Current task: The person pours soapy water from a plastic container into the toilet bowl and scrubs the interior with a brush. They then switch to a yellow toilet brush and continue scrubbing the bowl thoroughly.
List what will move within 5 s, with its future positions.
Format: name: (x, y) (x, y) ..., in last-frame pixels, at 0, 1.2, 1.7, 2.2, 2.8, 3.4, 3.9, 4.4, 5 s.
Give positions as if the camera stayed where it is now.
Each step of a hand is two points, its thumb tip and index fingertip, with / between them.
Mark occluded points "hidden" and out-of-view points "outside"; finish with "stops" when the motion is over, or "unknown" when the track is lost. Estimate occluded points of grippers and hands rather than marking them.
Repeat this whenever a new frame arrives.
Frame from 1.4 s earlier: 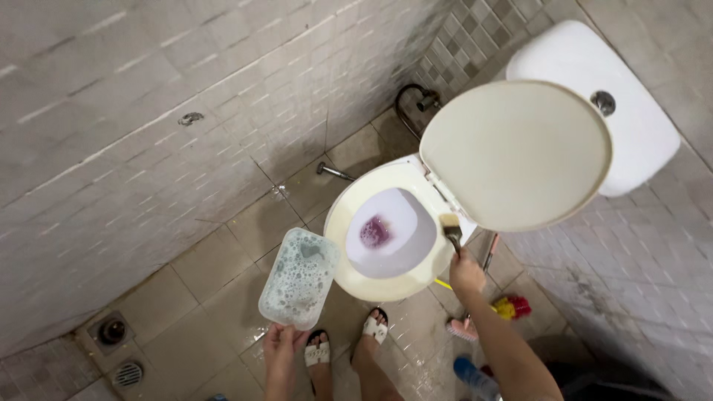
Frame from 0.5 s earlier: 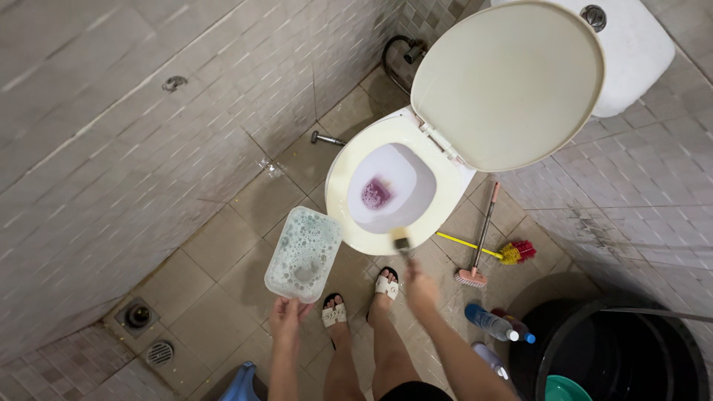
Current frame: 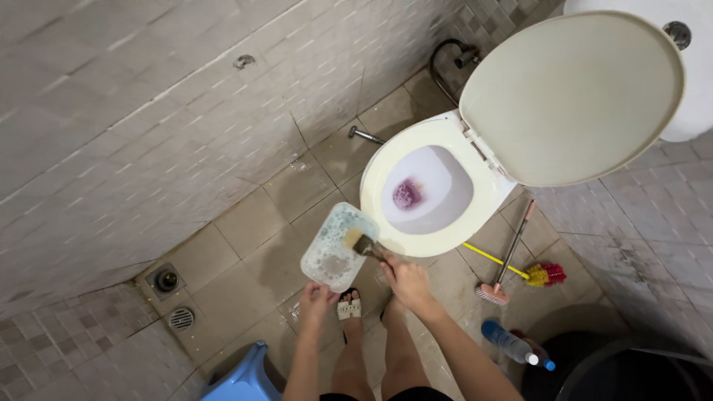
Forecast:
clear plastic container: (339, 247) (327, 245) (356, 243) (365, 242) (382, 239) (391, 234) (369, 232) (347, 230) (348, 236)
wooden-handled paintbrush: (365, 246) (387, 232) (443, 246) (504, 222) (513, 189) (500, 192) (477, 153) (412, 156) (500, 220)
left hand: (326, 286)/(325, 287) (317, 284)/(316, 287) (342, 282)/(342, 283) (351, 280)/(352, 281) (366, 274)/(366, 275) (374, 267)/(373, 268) (356, 269)/(356, 271) (341, 272)/(341, 273) (338, 277)/(338, 277)
right hand: (384, 265)/(385, 252) (392, 251)/(397, 241) (450, 268)/(451, 261) (506, 240)/(509, 237) (510, 201)/(510, 202) (501, 206)/(504, 205) (477, 166)/(479, 167) (417, 170)/(418, 164) (508, 242)/(515, 233)

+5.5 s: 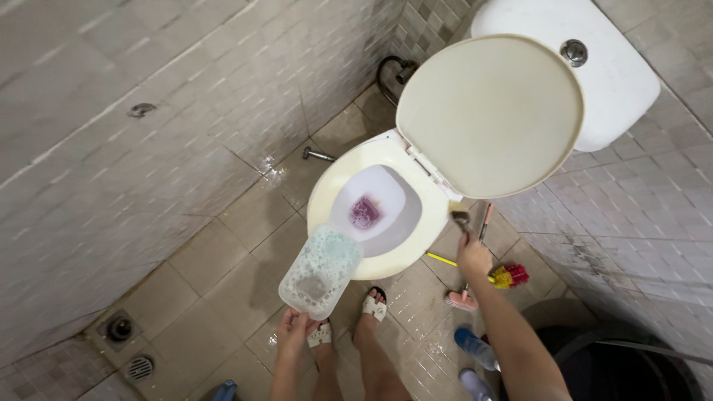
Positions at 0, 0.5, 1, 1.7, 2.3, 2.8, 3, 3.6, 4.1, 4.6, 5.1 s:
clear plastic container: (321, 272) (336, 266) (339, 261) (335, 264) (289, 279) (267, 291) (261, 299) (265, 294) (271, 293) (296, 283) (357, 228)
wooden-handled paintbrush: (462, 222) (458, 206) (452, 204) (428, 264) (396, 292) (367, 285) (367, 266) (371, 276) (381, 263) (562, 127) (422, 189)
cream toilet seat ring: (378, 207) (378, 207) (378, 207) (378, 207) (378, 207) (378, 207) (373, 208) (374, 210) (378, 211) (454, 142) (480, 126)
left hand: (306, 312)/(306, 313) (322, 307)/(323, 307) (324, 301)/(326, 301) (322, 304)/(322, 305) (282, 322)/(283, 324) (261, 337)/(260, 341) (256, 343)/(256, 346) (258, 340)/(260, 340) (262, 340)/(264, 343) (283, 326)/(283, 328) (338, 268)/(337, 269)
right hand: (462, 235)/(466, 235) (462, 216)/(465, 215) (455, 215)/(457, 214) (430, 284)/(437, 276) (398, 313)/(403, 305) (349, 297)/(352, 304) (345, 270)/(341, 276) (356, 265)/(353, 265) (360, 262)/(358, 261) (523, 140)/(519, 137) (452, 220)/(443, 207)

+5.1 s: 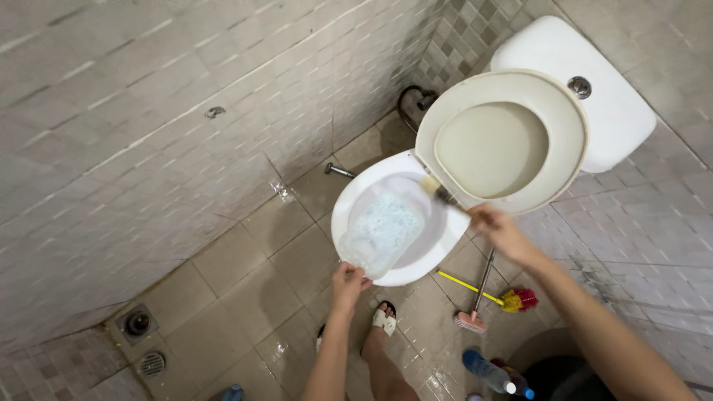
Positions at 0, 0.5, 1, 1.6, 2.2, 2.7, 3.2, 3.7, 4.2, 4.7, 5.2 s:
clear plastic container: (381, 234) (412, 216) (413, 210) (393, 229) (371, 247) (362, 254) (365, 262) (365, 265) (358, 262) (358, 264) (365, 266)
wooden-handled paintbrush: (446, 196) (431, 207) (474, 169) (534, 105) (448, 180) (544, 176) (508, 192) (463, 170) (521, 151) (463, 161) (490, 187)
left hand: (361, 270)/(360, 272) (392, 248)/(390, 253) (392, 246)/(390, 251) (372, 267)/(369, 272) (354, 284)/(352, 288) (345, 291)/(345, 295) (347, 299)/(346, 303) (346, 302)/(346, 304) (342, 300)/(342, 303) (343, 302)/(341, 304) (348, 302)/(347, 304)
right hand: (473, 224)/(464, 213) (457, 234)/(444, 215) (505, 199)/(489, 179) (547, 151)/(540, 120) (459, 199)/(449, 182) (568, 211)/(549, 193) (529, 213)/(518, 191) (479, 182)/(465, 170) (541, 191)/(527, 168) (488, 176)/(472, 163) (512, 206)/(498, 186)

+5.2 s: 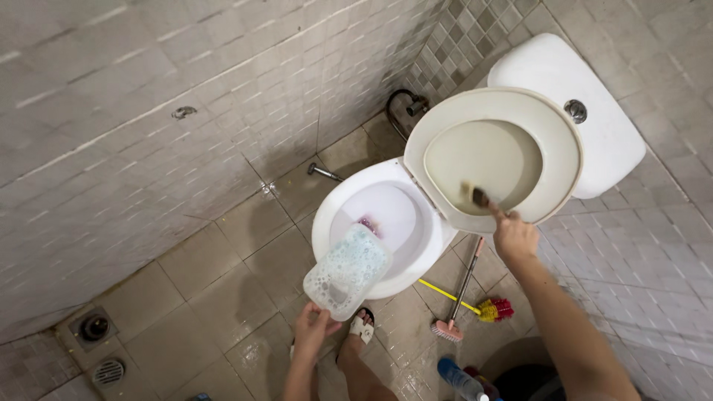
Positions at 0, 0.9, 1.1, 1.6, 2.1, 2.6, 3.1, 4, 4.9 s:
clear plastic container: (348, 272) (396, 226) (398, 229) (378, 255) (362, 267) (347, 269) (345, 275) (338, 272) (335, 251)
wooden-handled paintbrush: (481, 199) (432, 203) (512, 170) (488, 130) (524, 179) (531, 228) (466, 193) (414, 168) (367, 216)
left hand: (328, 310)/(326, 311) (378, 262)/(375, 265) (375, 269)/(371, 272) (358, 295)/(355, 299) (345, 308)/(342, 311) (333, 312)/(331, 314) (327, 318)/(327, 319) (321, 311)/(321, 315) (321, 288)/(319, 291)
right hand: (501, 221)/(489, 199) (454, 231)/(451, 216) (517, 203)/(520, 184) (499, 166)/(495, 145) (534, 212)/(534, 188) (534, 266)/(543, 244) (486, 229)/(478, 207) (424, 185)/(423, 172) (389, 238)/(388, 228)

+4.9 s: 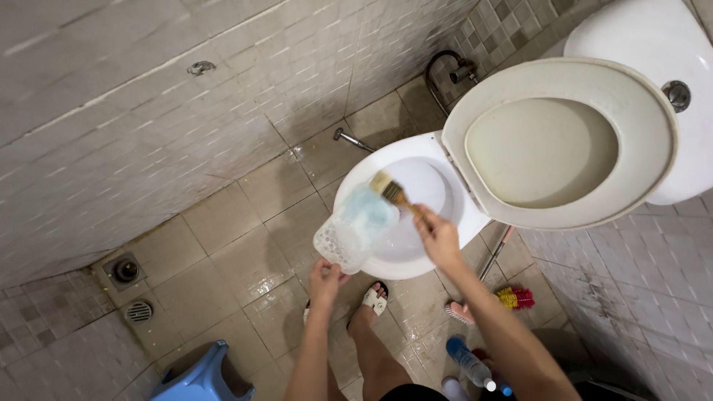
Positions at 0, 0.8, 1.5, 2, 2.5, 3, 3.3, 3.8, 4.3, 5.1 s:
clear plastic container: (356, 228) (338, 238) (337, 243) (341, 247) (333, 254) (310, 265) (304, 267) (300, 265) (325, 246) (314, 239)
wooden-handled paintbrush: (396, 195) (404, 161) (459, 195) (465, 268) (427, 265) (415, 275) (361, 250) (356, 211) (352, 236) (378, 184)
left hand: (339, 265)/(336, 267) (325, 277)/(324, 279) (319, 281)/(318, 283) (321, 282)/(319, 284) (311, 292)/(311, 293) (289, 305)/(289, 305) (286, 309)/(287, 309) (283, 304)/(284, 306) (307, 287)/(307, 288) (303, 280)/(302, 282)
right hand: (417, 222)/(417, 211) (419, 177)/(420, 168) (464, 221)/(470, 209) (457, 286)/(468, 276) (425, 290)/(431, 278) (413, 299)/(419, 288) (365, 276)/(371, 263) (378, 230)/(374, 217) (378, 253)/(373, 238) (393, 202)/(392, 191)

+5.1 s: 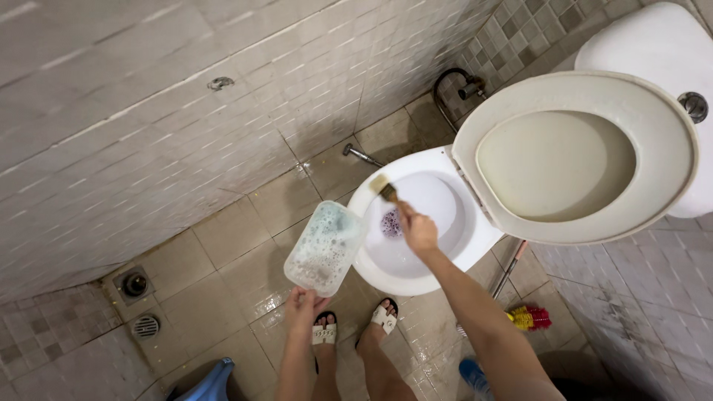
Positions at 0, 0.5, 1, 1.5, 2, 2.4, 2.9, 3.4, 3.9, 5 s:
clear plastic container: (325, 248) (321, 254) (328, 263) (337, 272) (347, 274) (364, 275) (348, 269) (328, 271) (332, 275) (346, 275)
wooden-handled paintbrush: (390, 194) (361, 233) (461, 260) (457, 272) (410, 292) (407, 273) (450, 266) (418, 281) stops
left hand: (313, 290)/(312, 292) (312, 296)/(312, 300) (313, 304)/(313, 304) (319, 312)/(318, 313) (330, 314)/(328, 316) (344, 310)/(342, 312) (326, 308)/(323, 310) (310, 310)/(307, 312) (312, 313)/(310, 314) (326, 311)/(323, 313)
right hand: (405, 213)/(404, 202) (369, 254)/(370, 241) (468, 284)/(472, 274) (461, 294)/(465, 291) (417, 313)/(418, 304) (420, 301)/(420, 283) (455, 295)/(461, 281) (424, 302)/(426, 294) (423, 309)/(423, 296) (424, 305)/(428, 293)

